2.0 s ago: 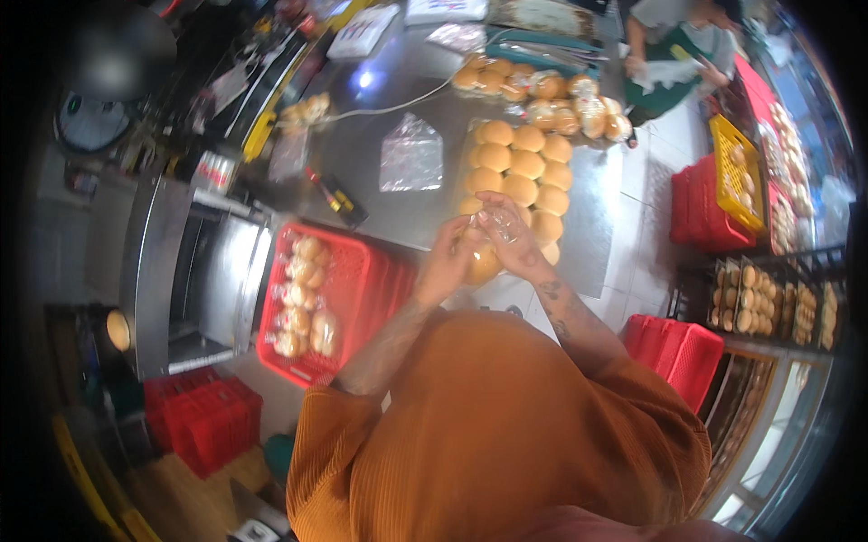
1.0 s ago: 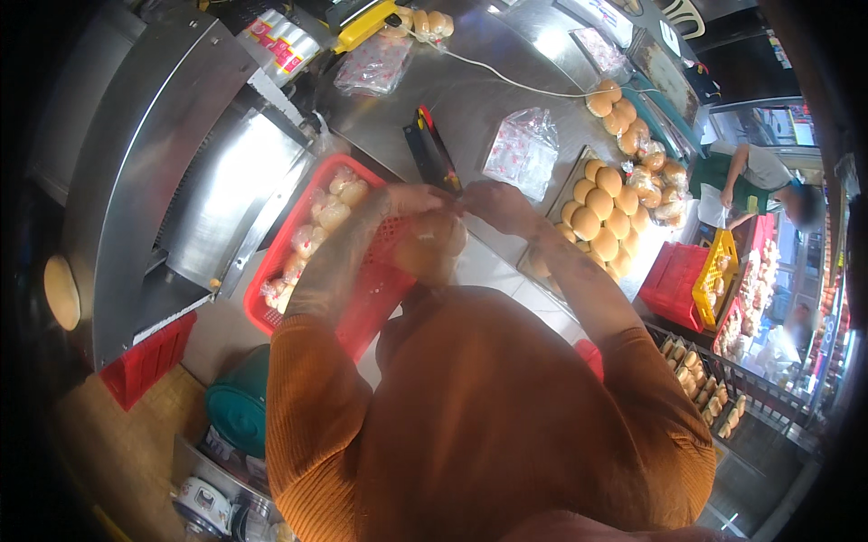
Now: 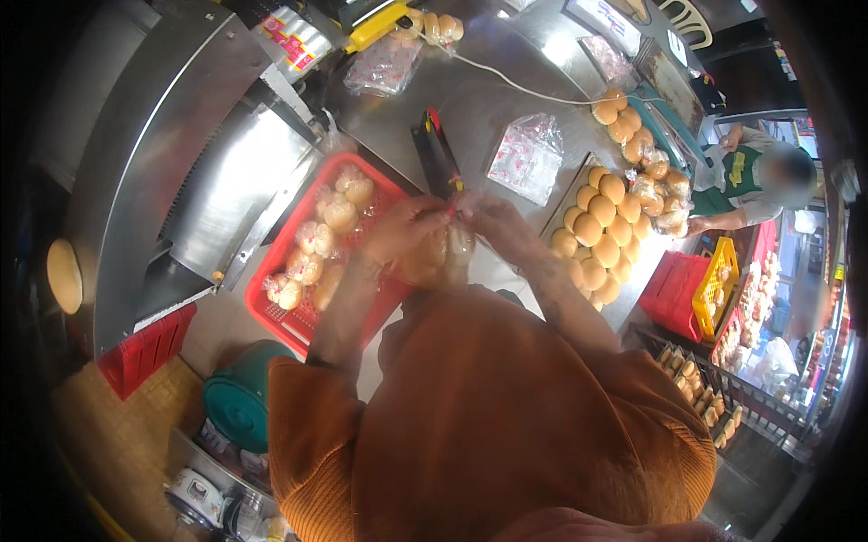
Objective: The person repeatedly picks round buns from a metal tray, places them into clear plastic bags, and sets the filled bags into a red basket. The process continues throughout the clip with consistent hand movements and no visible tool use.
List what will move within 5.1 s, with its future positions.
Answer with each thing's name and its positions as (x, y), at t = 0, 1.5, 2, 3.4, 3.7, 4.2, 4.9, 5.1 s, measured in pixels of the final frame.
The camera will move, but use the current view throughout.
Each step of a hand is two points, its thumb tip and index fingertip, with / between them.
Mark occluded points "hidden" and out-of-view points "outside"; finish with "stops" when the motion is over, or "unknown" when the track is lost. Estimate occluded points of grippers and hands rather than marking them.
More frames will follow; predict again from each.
clear bag of buns: (437, 253) (449, 266) (394, 222) (382, 215) stops
clear bag of buns: (328, 286) (333, 290) (344, 272) (365, 243) stops
clear plastic bun bag: (526, 157) (526, 157) (526, 157) (526, 157) (526, 157) (526, 157) (530, 158) (539, 170)
left hand: (444, 213)/(447, 212) (355, 265)/(315, 284) (355, 274)/(331, 273) (344, 258)/(345, 259) (346, 271)/(345, 264) (512, 189)/(512, 174) (516, 199)/(525, 181) (516, 198)/(524, 182)
right hand: (468, 211)/(457, 210) (449, 273)/(457, 229) (388, 242)/(403, 207) (418, 272)/(411, 260) (487, 245)/(482, 240) (522, 200)/(526, 179) (527, 204)/(526, 202) (528, 223)/(533, 223)

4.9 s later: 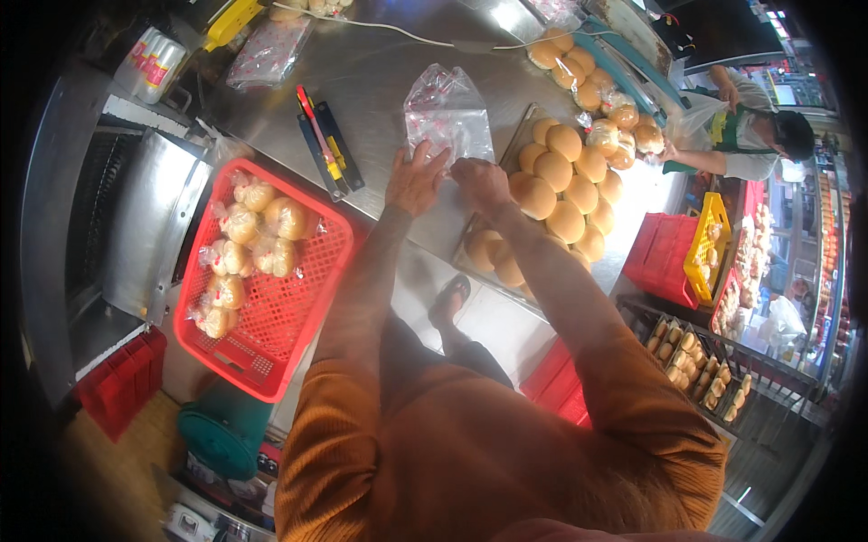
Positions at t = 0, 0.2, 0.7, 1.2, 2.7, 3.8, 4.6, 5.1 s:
clear plastic bun bag: (449, 119) (456, 131) (524, 282) (508, 172) (533, 230) (543, 177) (547, 183) (577, 166)
pair of round buns: hidden hidden hidden hidden hidden hidden (580, 284) (594, 259)
left hand: (441, 173)/(449, 149) (442, 173)/(449, 151) (482, 270)/(473, 259) (488, 233)/(518, 219) (494, 265)/(499, 207) (533, 250)/(529, 209) (548, 209)/(548, 183) (562, 205)/(597, 185)
right hand: (455, 178)/(454, 175) (454, 201)/(462, 199) (514, 278)/(518, 279) (525, 238)/(543, 210) (552, 258)/(581, 244) (574, 234)/(586, 228) (589, 271)/(589, 244) (607, 252)/(604, 230)

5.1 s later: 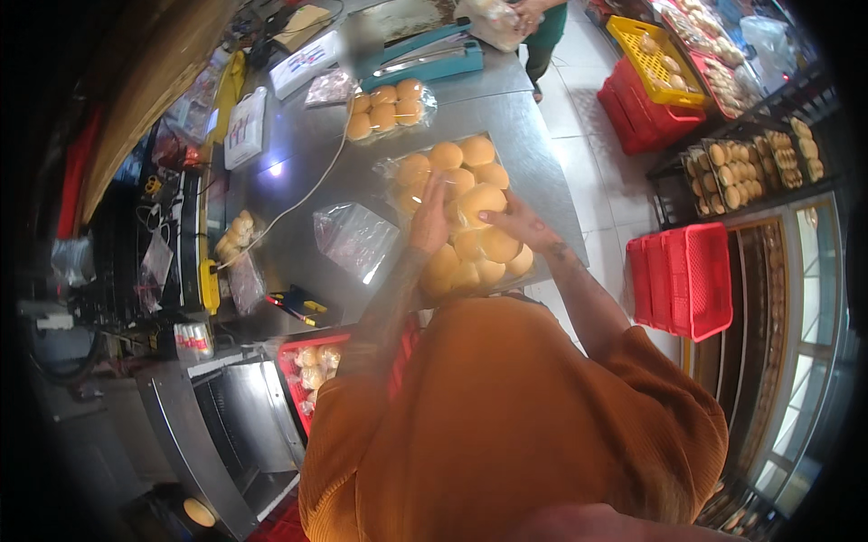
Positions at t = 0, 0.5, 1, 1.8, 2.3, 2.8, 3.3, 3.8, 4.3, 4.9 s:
clear plastic bun bag: (414, 187) (416, 202) (439, 217) (453, 216) (452, 209) (449, 205) (439, 207) (445, 210) (519, 192) (497, 231)
pair of round buns: (488, 224) (477, 230) (469, 247) (452, 229) (452, 224) (445, 203) (435, 211) (434, 218) (457, 234) (485, 253)
pair of round buns: (484, 163) (484, 163) (484, 163) (472, 168) (466, 159) (531, 214) (481, 219) (455, 215) (523, 199) (516, 213)
left hand: (442, 212)/(445, 176) (444, 235)/(455, 201) (483, 248)/(476, 212) (479, 256)/(470, 216) (479, 258)/(466, 218) (477, 249)/(476, 207) (468, 245)/(474, 195) (449, 208)/(438, 182) (523, 236)/(523, 194) (466, 264)/(456, 231)
right hand: (481, 215)/(484, 194) (476, 258)/(470, 219) (483, 253)/(476, 238) (464, 156)/(475, 162) (456, 162)/(472, 143) (524, 201)/(517, 194) (498, 226)/(498, 206) (480, 205)/(489, 190) (535, 163)/(509, 162) (522, 145)/(498, 160)

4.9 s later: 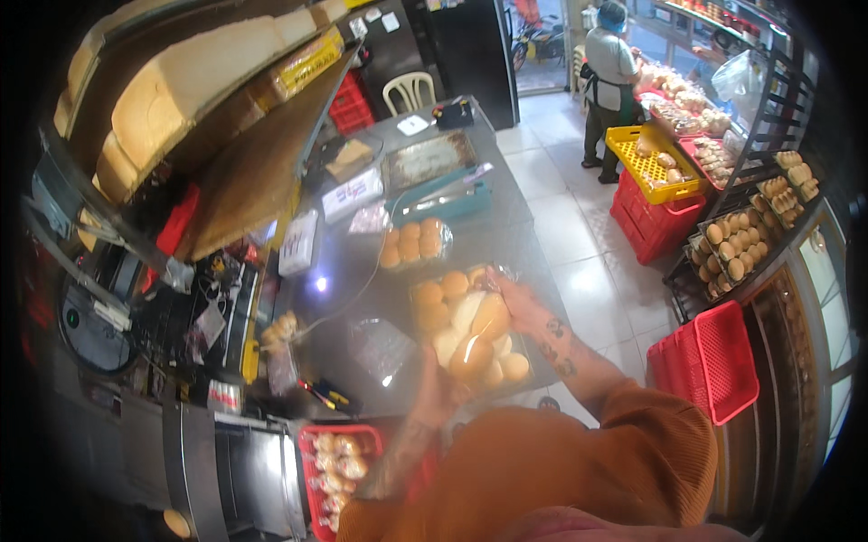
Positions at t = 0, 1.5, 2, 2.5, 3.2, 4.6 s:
clear plastic bun bag: (475, 335) (382, 437) (353, 434) (359, 451) (341, 492) (393, 521)
pair of round buns: (465, 352) hidden (350, 446) (358, 459) hidden hidden
pair of round buns: (487, 320) hidden (338, 423) (340, 445) hidden hidden
left hand: (444, 356)/(446, 336) (380, 421)/(384, 415) (350, 405)/(360, 405) (341, 430)/(348, 430) (329, 490)/(319, 490) (396, 511)/(379, 523)
right hand: (492, 267)/(477, 280) (380, 419)/(393, 418) (349, 393)/(349, 394) (353, 400)/(359, 397) (316, 474)/(315, 477) (391, 515)/(387, 512)

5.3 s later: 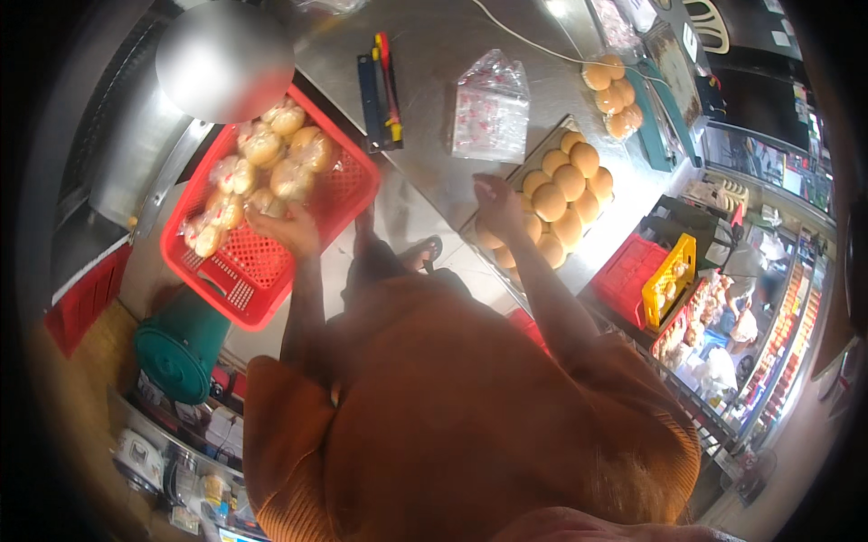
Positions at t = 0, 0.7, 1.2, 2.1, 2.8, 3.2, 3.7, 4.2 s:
clear plastic bag: (491, 108) (492, 104) (535, 190) (546, 278) (576, 250) (581, 212) (531, 169) (537, 170)
pair of round buns: hidden hidden hidden hidden (576, 258) (576, 258) (538, 214) (540, 214)
left hand: (295, 195)/(265, 192) (475, 146)/(484, 129) (476, 157)/(486, 127) (557, 282)/(562, 278) (545, 322)/(586, 313) (568, 214)/(597, 188) (520, 213)/(520, 177) (526, 216)/(532, 184)
right hand: (476, 190)/(475, 179) (487, 161)/(484, 149) (505, 227)/(509, 230) (555, 291)/(572, 270) (562, 229)/(589, 215) (584, 275)/(584, 244) (552, 218)/(551, 225) (556, 213)/(563, 219)

